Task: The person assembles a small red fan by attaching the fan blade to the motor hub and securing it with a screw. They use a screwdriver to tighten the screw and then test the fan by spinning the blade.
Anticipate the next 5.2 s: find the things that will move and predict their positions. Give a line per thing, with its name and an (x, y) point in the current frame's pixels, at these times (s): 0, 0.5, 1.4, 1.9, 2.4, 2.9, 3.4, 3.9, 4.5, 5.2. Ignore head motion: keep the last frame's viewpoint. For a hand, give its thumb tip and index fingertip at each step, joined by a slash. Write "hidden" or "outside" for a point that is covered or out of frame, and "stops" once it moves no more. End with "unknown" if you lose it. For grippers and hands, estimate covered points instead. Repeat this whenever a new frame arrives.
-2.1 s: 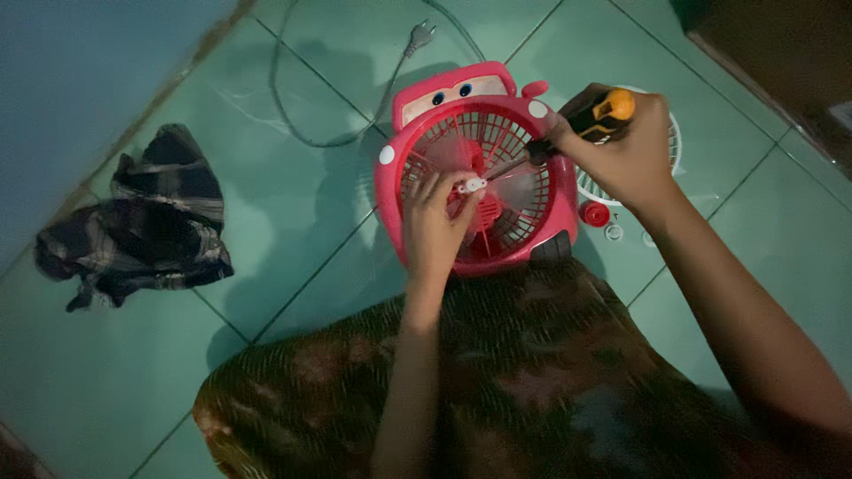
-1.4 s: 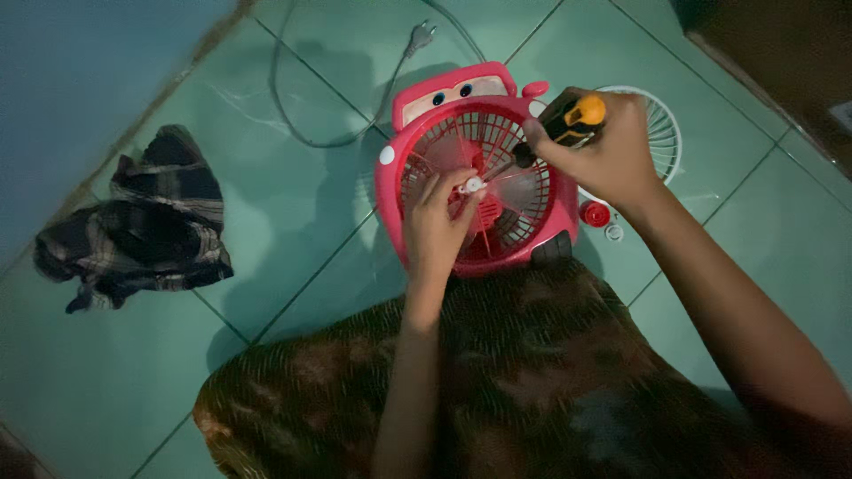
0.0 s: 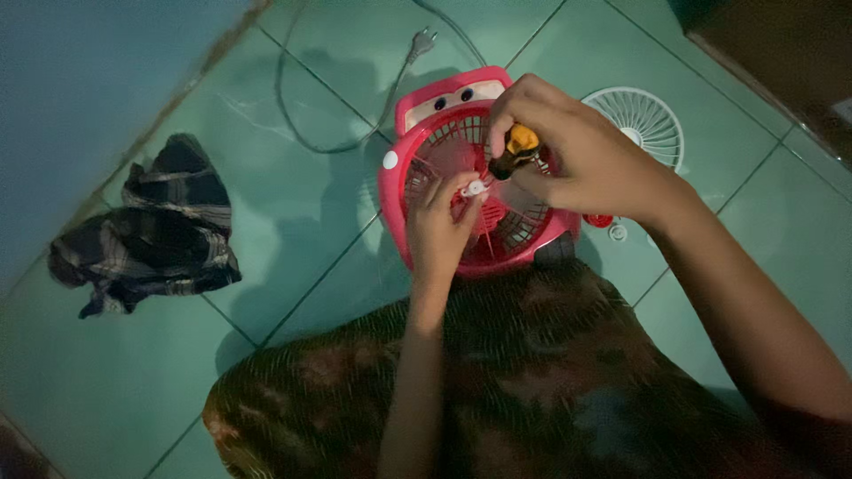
right hand: (522, 181)/(503, 157) (500, 148)/(518, 118) (508, 183)/(497, 117) (504, 188)/(487, 129) (491, 166)/(493, 126) (500, 184)/(496, 112) (502, 180)/(518, 111) (502, 175)/(512, 114) (516, 188)/(517, 107) (492, 185)/(469, 131)

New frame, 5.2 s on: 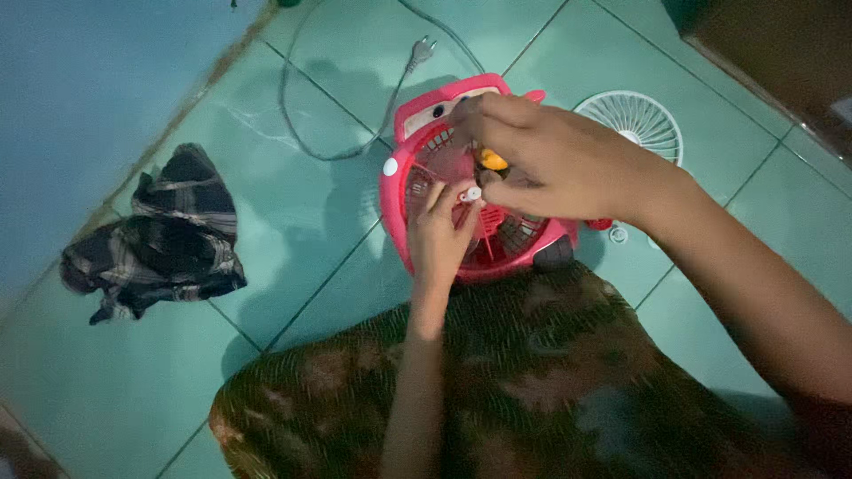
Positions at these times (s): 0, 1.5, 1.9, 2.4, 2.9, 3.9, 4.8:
right hand: (486, 189)/(463, 136) (468, 166)/(474, 171) (500, 142)/(492, 121) (489, 153)/(485, 140) (501, 151)/(479, 136) (477, 194)/(472, 151) (465, 164)/(469, 149)

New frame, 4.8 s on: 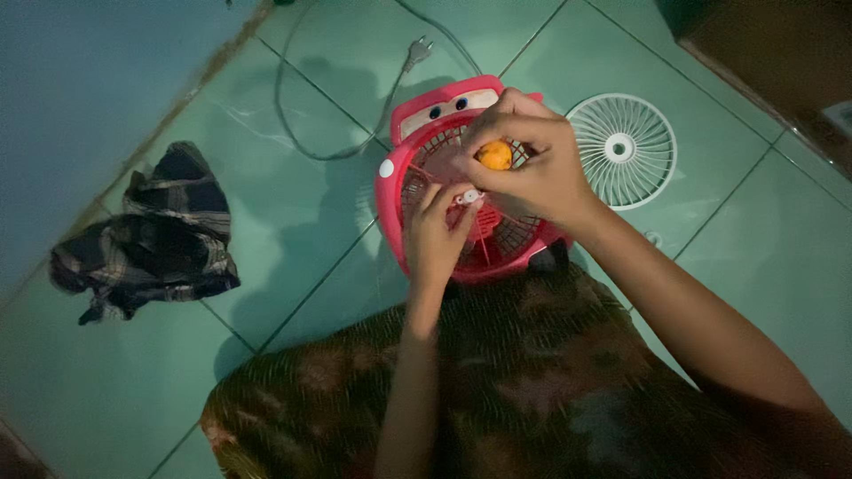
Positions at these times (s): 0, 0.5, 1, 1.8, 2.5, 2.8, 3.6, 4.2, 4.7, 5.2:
black and yellow screwdriver: (493, 161) (489, 170) (494, 167) (498, 164) (505, 173) (503, 178) (505, 163) (495, 175) (507, 164) (504, 162)
left hand: (480, 203)/(468, 185) (480, 202)/(465, 188) (481, 203)/(469, 189) (476, 207)/(466, 190) (480, 208)/(470, 191) (478, 205)/(469, 189) (476, 206)/(465, 187) (482, 209)/(473, 193) (482, 210)/(473, 190) (491, 213)/(464, 202)
right hand: (462, 166)/(467, 150) (494, 137)/(480, 150) (492, 168)/(488, 142) (512, 149)/(492, 142) (467, 176)/(487, 160) (491, 156)/(491, 176) (488, 148)/(497, 126) (466, 180)/(502, 157) (471, 155)/(489, 169) (477, 129)/(493, 153)

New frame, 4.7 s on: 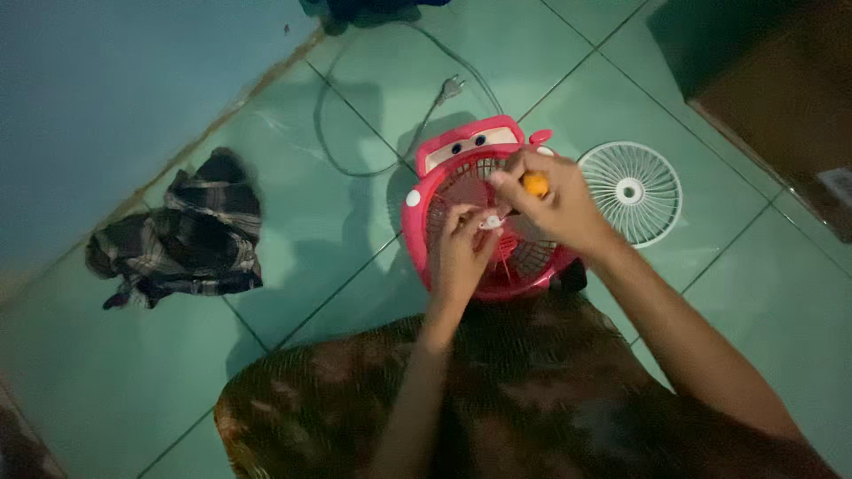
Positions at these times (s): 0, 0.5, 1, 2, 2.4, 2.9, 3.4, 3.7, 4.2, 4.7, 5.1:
black and yellow screwdriver: (528, 190) (527, 188) (520, 192) (517, 190) (521, 188) (513, 190) (518, 192) (514, 192) stops
right hand: (498, 180)/(512, 193) (506, 158)/(518, 180) (525, 162)/(517, 161) (531, 206)/(543, 179) (530, 206)/(552, 164) (530, 200)/(542, 167) (526, 194)/(563, 162) (568, 202)/(513, 164) (515, 214)/(546, 196) (524, 214)/(537, 161) (514, 208)/(531, 179)

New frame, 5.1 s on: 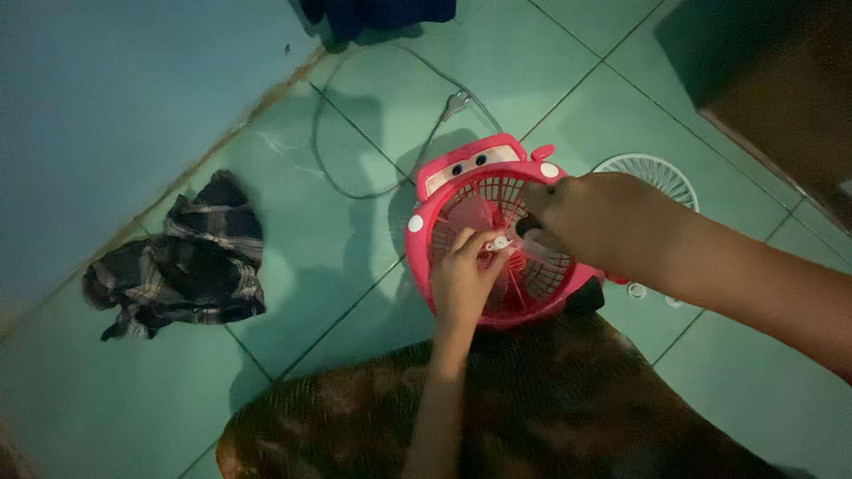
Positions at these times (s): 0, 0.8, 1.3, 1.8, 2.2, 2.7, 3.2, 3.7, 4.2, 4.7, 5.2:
black and yellow screwdriver: (530, 226) (531, 225) (533, 233) (531, 229) (529, 237) (528, 244) (525, 247) (529, 236) (535, 234) (550, 230) (690, 245)
right hand: (535, 242)/(551, 212) (585, 257)/(530, 182) (530, 251)/(553, 220) (525, 230)/(576, 223) (557, 232)/(533, 193) (535, 262)/(558, 243) (541, 269)/(545, 218) (551, 240)/(540, 216) (533, 243)/(565, 225) (536, 219)/(601, 226) (712, 253)/(701, 257)

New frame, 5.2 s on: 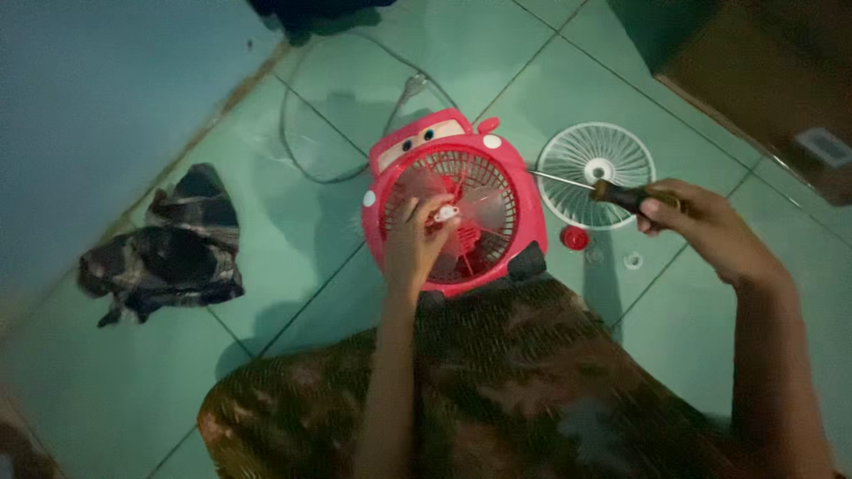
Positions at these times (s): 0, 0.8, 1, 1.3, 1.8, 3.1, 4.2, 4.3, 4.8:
black and yellow screwdriver: (618, 196) (677, 264) (669, 268) (670, 277) stops
left hand: (457, 220)/(445, 197) (456, 215)/(449, 211) (453, 217)/(444, 211) (455, 218)/(446, 213) (453, 215)/(436, 204) (442, 232)/(415, 205) (444, 247)/(424, 226) (442, 249)/(424, 227) (446, 251)/(431, 229)
right hand: (640, 202)/(637, 209) (676, 287)/(697, 280) (662, 286)/(694, 265) (615, 261)/(621, 248) (583, 243)/(593, 244) (549, 226)/(549, 216) (447, 233)/(442, 218) (447, 230)/(440, 213) (455, 246)/(447, 208)

